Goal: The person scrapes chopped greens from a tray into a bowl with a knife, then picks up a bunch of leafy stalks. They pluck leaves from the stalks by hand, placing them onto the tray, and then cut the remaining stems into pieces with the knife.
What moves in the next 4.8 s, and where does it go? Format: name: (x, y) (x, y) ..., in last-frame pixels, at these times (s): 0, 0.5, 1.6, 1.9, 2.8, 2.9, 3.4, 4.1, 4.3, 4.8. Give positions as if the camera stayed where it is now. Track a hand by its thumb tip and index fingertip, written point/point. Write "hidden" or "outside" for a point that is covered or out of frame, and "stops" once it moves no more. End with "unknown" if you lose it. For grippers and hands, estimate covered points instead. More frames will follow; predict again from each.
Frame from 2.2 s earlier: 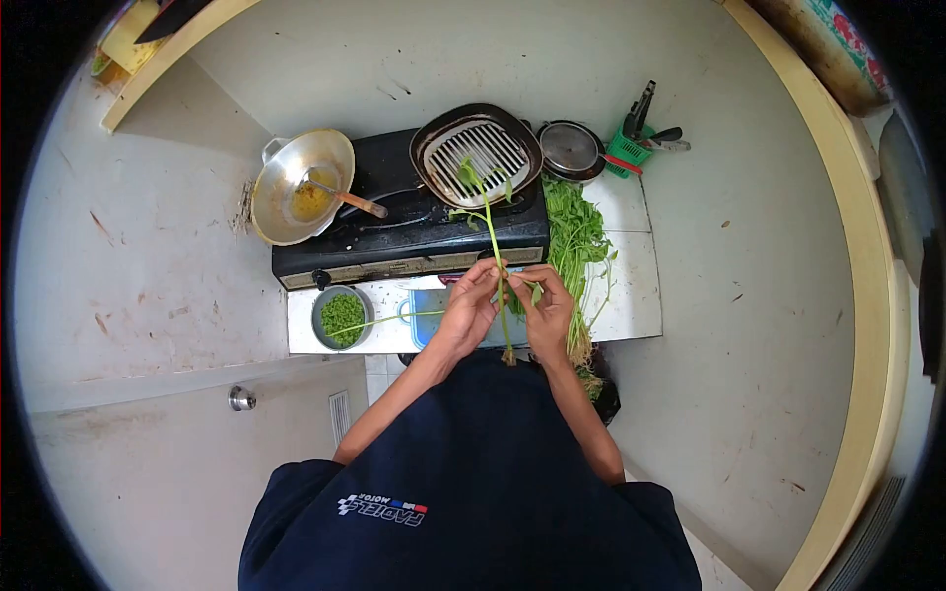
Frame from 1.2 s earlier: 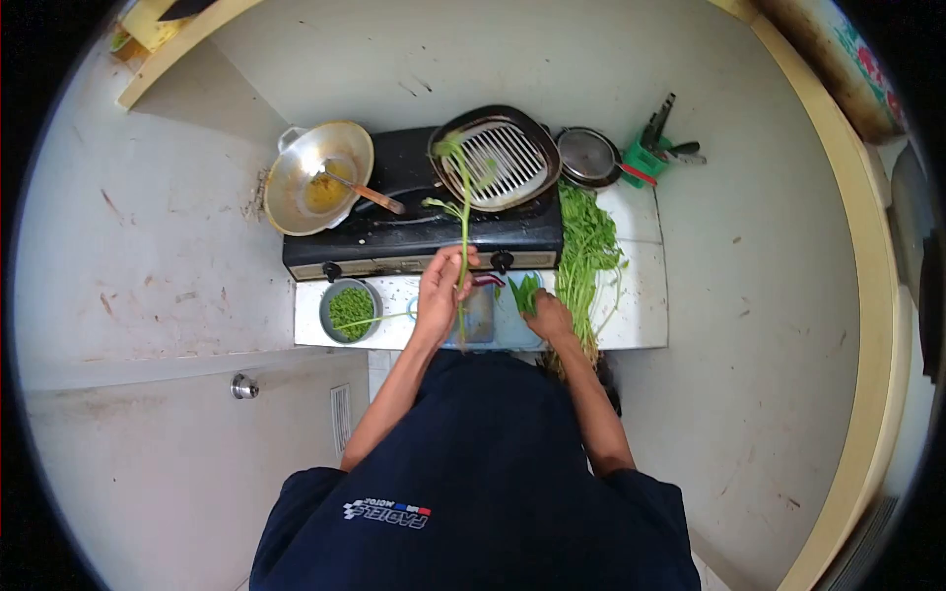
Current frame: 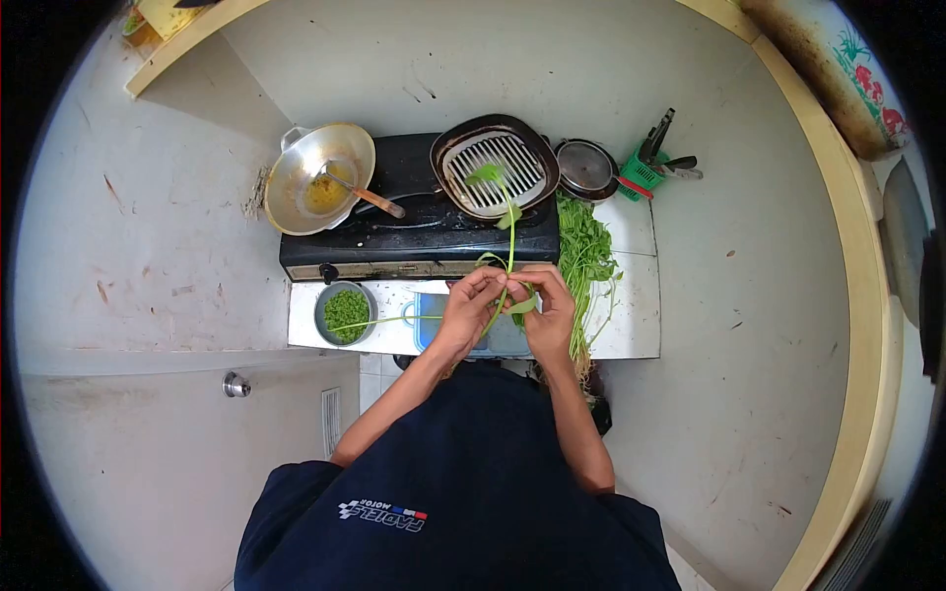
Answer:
green stalk with root end: (508, 276) (513, 284) (478, 291) (452, 289) (471, 275) (482, 275) (507, 280) (503, 279) stops
left hand: (500, 278)/(509, 277) (504, 288)/(511, 288) (474, 270)/(485, 275) (452, 268)/(462, 266) (467, 270)/(482, 273) (479, 273)/(494, 277) (500, 288)/(509, 286) (498, 278)/(504, 278) (499, 275)/(503, 277) (498, 265)/(504, 269)
right hand: (511, 285)/(513, 275) (516, 294)/(519, 289) (534, 310)/(540, 309) (531, 325)/(535, 324) (500, 307)/(498, 302) (507, 296)/(505, 291) (510, 294)/(515, 279) (506, 290)/(510, 281) (510, 287)/(515, 279) (514, 281)/(513, 274)

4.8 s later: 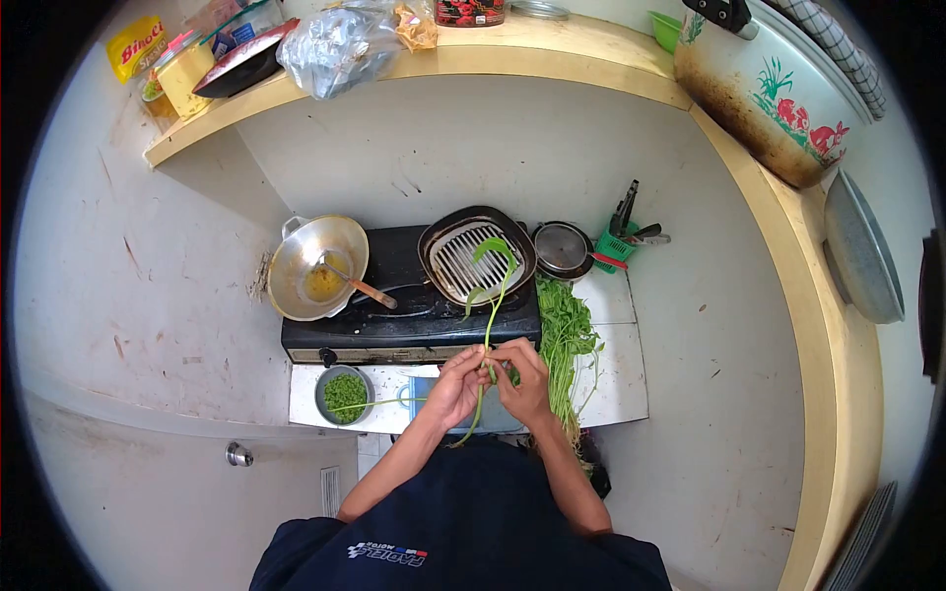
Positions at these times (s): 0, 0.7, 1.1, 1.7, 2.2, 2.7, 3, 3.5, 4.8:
green stalk with root end: (485, 355) (428, 334) (426, 346) (444, 358) (476, 372) (477, 367) (482, 363) (463, 362) (442, 360)
narrow green leaf: hidden (402, 278) (401, 291) (466, 313) (510, 355) (510, 371) (514, 367) (534, 348) (516, 368)
left hand: (480, 349)/(486, 352) (419, 319)/(427, 313) (416, 331)/(426, 325) (437, 353)/(453, 354) (473, 374)/(481, 372) (472, 356)/(478, 357) (476, 351)/(481, 352) (450, 330)/(454, 329) (432, 336)/(438, 328)
right hand: (495, 362)/(493, 356) (513, 396)/(518, 394) (521, 381)/(520, 379) (485, 371)/(481, 363) (484, 366)/(482, 358) (485, 370)/(485, 361) (489, 365)/(488, 356) (514, 358)/(515, 347) (522, 375)/(524, 371)

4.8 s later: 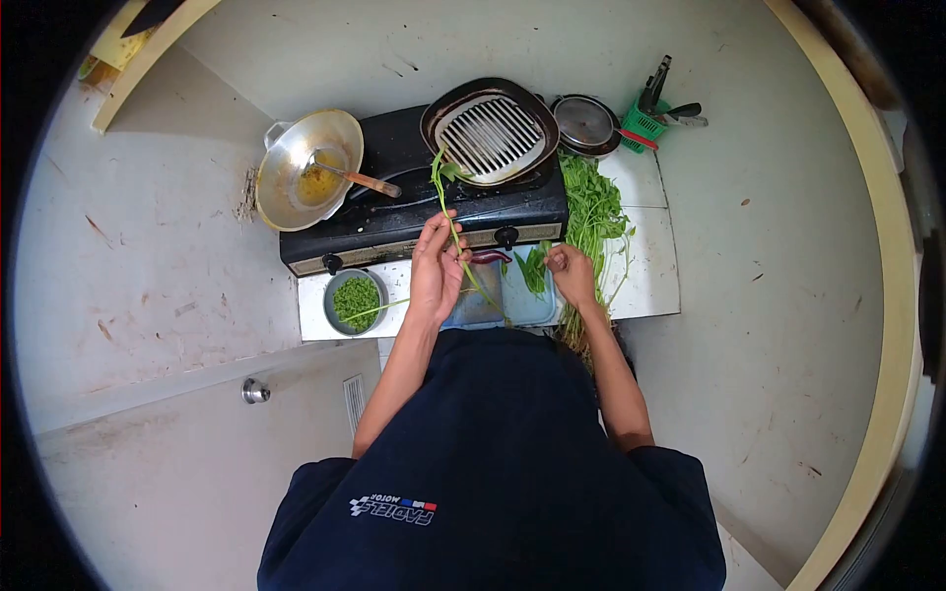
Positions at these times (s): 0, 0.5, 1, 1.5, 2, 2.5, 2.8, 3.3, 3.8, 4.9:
green stalk with root end: (460, 251) (459, 249) (486, 242) (507, 261) (513, 268) (517, 280) (523, 281) (508, 268) (471, 258) (500, 267)
broad green leaf: hidden hidden (456, 183) (491, 210) (494, 207) (495, 211) (507, 239) (532, 228) (544, 278) hidden
pointed green leaf: hidden hidden hidden hidden hidden hidden (496, 199) (464, 192) (466, 181) (531, 209)
left hand: (445, 224)/(451, 213) (445, 225)/(454, 215) (482, 240)/(488, 236) (509, 257)/(516, 250) (514, 247)/(519, 243) (509, 246)/(514, 238) (514, 248)/(521, 235) (496, 225)/(505, 223) (456, 218)/(468, 214) (505, 242)/(513, 239)
right hand: (550, 262)/(552, 258) (542, 297)/(547, 291) (531, 251)/(534, 241) (520, 241)/(523, 230) (520, 242)/(523, 235) (523, 244)/(527, 235) (531, 246)/(532, 237) (537, 255)/(539, 248) (557, 296)/(558, 293) (533, 226)/(522, 220)

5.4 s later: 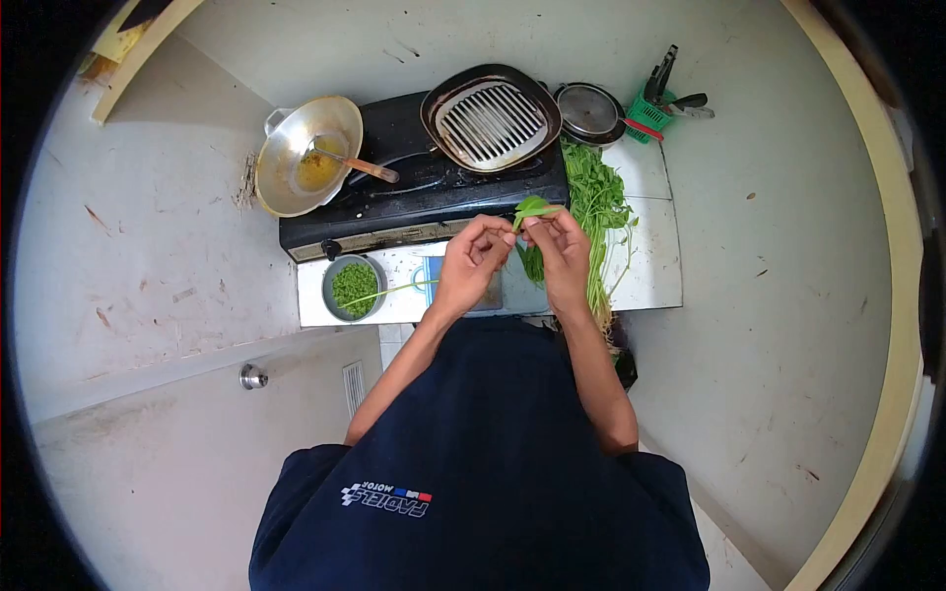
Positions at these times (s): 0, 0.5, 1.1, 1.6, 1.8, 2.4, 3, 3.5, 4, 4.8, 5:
green stalk with root end: (495, 254) (495, 258) (501, 259) (465, 265) (446, 264) (440, 270) (474, 263) (471, 260) (484, 254) (503, 262) (481, 270)
pointed green leaf: (532, 208) (538, 207) (545, 231) (582, 238) (558, 268) (537, 252) (545, 256) (538, 251) hidden hidden hidden
small slender green leaf: hidden hidden (492, 190) (448, 197) (428, 201) (441, 201) (486, 196) (477, 192) (497, 189) (550, 229) (552, 246)
left hand: (512, 240)/(512, 235) (508, 233)/(508, 233) (501, 220)/(510, 220) (457, 230)/(465, 226) (434, 232)/(446, 227) (429, 238)/(443, 228) (470, 235)/(479, 226) (465, 232)/(476, 222) (483, 228)/(488, 223) (502, 226)/(508, 225) (469, 212)/(477, 208)
right hand: (530, 220)/(529, 217) (527, 224)/(522, 215) (528, 243)/(527, 235) (565, 247)/(563, 246) (552, 281)/(553, 273) (541, 269)/(546, 257) (543, 275)/(550, 264) (540, 270)/(542, 254) (547, 255)/(551, 243) (536, 234)/(533, 227) (532, 240)/(531, 236)

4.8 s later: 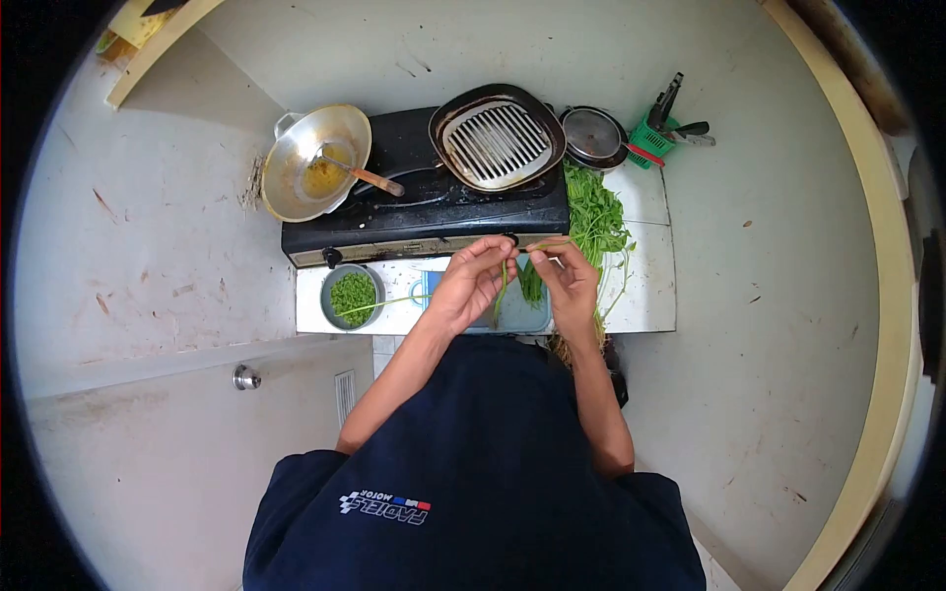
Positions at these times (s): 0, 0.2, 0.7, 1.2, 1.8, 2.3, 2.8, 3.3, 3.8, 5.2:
green stalk with root end: (503, 281) (480, 288) (429, 298) (416, 303) (368, 304) (380, 305) (382, 305) (365, 295) (349, 281) (379, 291)
bare green stem: (404, 298) (404, 298) (404, 298) (404, 298) (404, 298) (404, 298) (404, 298) (299, 289) (297, 277) (322, 272)
small slender green leaf: (550, 251) (551, 267) (519, 271) (517, 270) hidden hidden hidden hidden hidden hidden
left hand: (503, 246)/(510, 245) (472, 231)/(480, 227) (398, 248)/(402, 241) (366, 259)/(370, 251) (287, 295)/(289, 293) (320, 308)/(322, 309) (313, 310)/(316, 312) (321, 285)/(324, 284) (379, 306)/(384, 294) (417, 291)/(420, 288)
right hand: (536, 255)/(533, 248) (531, 260)/(530, 257) (519, 285)/(520, 283) (502, 293)/(506, 288) (447, 307)/(444, 304) (455, 301)/(450, 292) (455, 299)/(444, 287) (447, 298)/(444, 289) (405, 305)/(408, 298) (455, 275)/(453, 268)

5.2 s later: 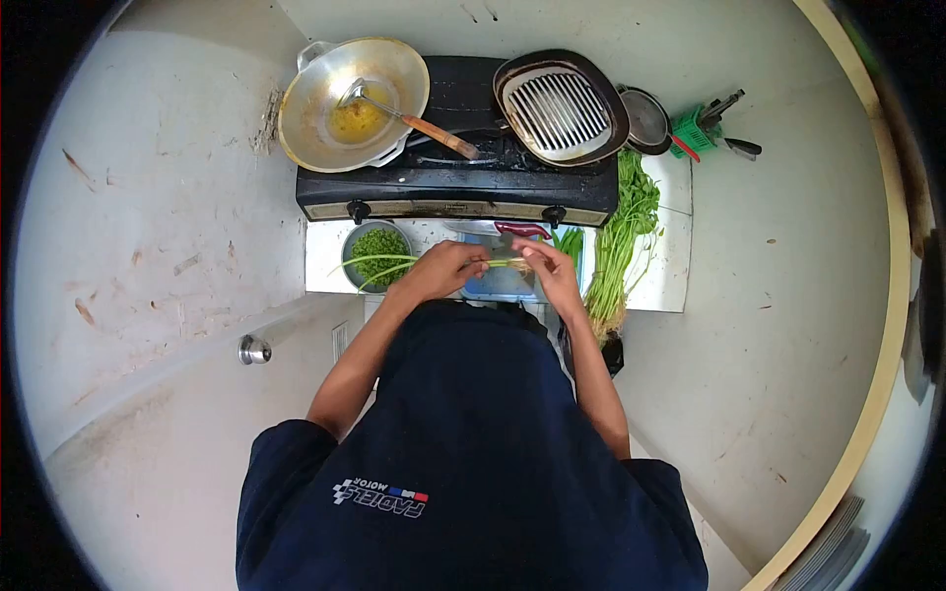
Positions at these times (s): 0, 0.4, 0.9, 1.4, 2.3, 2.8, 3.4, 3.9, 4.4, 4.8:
green stalk with root end: (436, 262) (418, 273) (412, 279) (428, 283) (451, 265) (449, 264) (448, 266) (443, 269) stops
bare green stem: (436, 264) (417, 273) (413, 279) (424, 284) (445, 266) (445, 265) (444, 267) (438, 269) stops
knife with dark red handle: (497, 228) (497, 228) (499, 228) (537, 253) (512, 266) (508, 267) (506, 265) (503, 263) (505, 268) (506, 272)
left hand: (485, 267)/(485, 263) (466, 261)/(465, 257) (460, 257)/(459, 255) (473, 262)/(471, 262) (485, 259)/(484, 253) stops
right hand: (524, 253)/(518, 244) (519, 244)/(516, 230) (521, 245)/(518, 227) (546, 281)/(554, 266) (523, 285)/(533, 284) (515, 289)/(528, 286) (512, 284)/(521, 286) (507, 283)/(516, 283) (510, 290)/(519, 290) (511, 298)/(521, 300)

